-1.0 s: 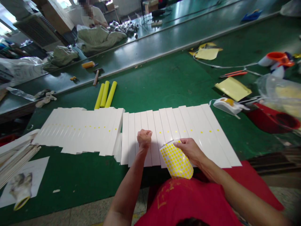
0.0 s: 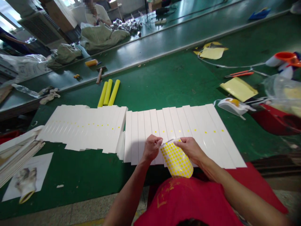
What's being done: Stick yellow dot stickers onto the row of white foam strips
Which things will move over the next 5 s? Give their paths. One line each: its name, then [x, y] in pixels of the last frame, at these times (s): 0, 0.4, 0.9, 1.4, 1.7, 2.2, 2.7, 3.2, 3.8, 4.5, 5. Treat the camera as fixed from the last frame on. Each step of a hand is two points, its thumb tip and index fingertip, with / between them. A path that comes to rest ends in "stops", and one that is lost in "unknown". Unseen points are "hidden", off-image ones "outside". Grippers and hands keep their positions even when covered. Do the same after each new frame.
sheet of yellow dot stickers: [177, 159] [174, 160] [168, 161] [167, 160] [165, 159] [162, 154] [164, 160] [163, 162] [159, 164] [158, 162] [157, 163]
yellow dot sticker: hidden [163, 143] [146, 133] stops
left hand: [160, 141]/[163, 142] [162, 144]/[163, 145] [146, 133]/[147, 134] [146, 132]/[142, 129] [149, 137]/[150, 141] [159, 146]/[160, 137] [160, 150]/[163, 144] [156, 142]/[159, 143] [149, 139]/[150, 140] [154, 141]/[155, 140] [152, 142]/[153, 143]
right hand: [173, 144]/[175, 147] [170, 145]/[172, 148] [165, 146]/[168, 149] [163, 145]/[168, 148] [164, 142]/[168, 147] [162, 143]/[164, 132] [161, 143]/[163, 142] [160, 145]/[165, 148] [157, 147]/[162, 150] [154, 146]/[161, 149] [153, 147]/[160, 150]

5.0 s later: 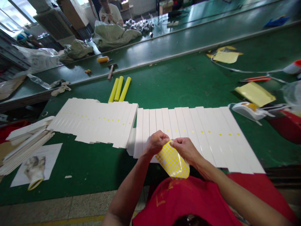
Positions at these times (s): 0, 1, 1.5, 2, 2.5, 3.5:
yellow dot sticker: [169, 140] hidden hidden hidden [153, 131] [153, 131]
yellow dot sticker: hidden hidden [166, 142] [153, 133] [150, 132] [146, 131]
left hand: [167, 140]/[168, 140] [151, 132]/[148, 129] [165, 142]/[166, 142] [152, 134]/[153, 136] [145, 130]/[146, 131] [162, 143]/[163, 144]

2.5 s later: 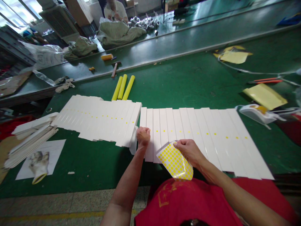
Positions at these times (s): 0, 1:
left hand: [148, 130]/[149, 131] [166, 143]/[167, 144]

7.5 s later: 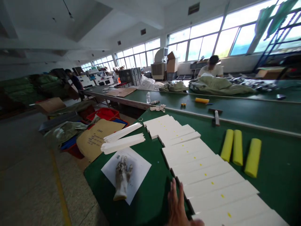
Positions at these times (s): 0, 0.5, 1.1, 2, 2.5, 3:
long row of white foam strips: [198, 164] [181, 152] [172, 145] [168, 142] [163, 138] [163, 138]
left hand: [195, 211]/[179, 184] [174, 193]/[169, 171] [157, 173]/[155, 162] [136, 181]/[131, 173] unknown

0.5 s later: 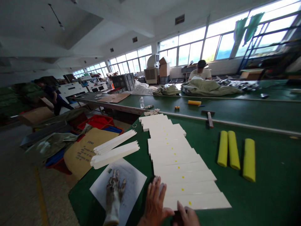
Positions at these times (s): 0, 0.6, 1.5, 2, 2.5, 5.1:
long row of white foam strips: [176, 160] [167, 153] [163, 148] [158, 142] stops
left hand: [172, 210]/[164, 184] [153, 187]/[150, 173] [129, 200]/[124, 190] unknown

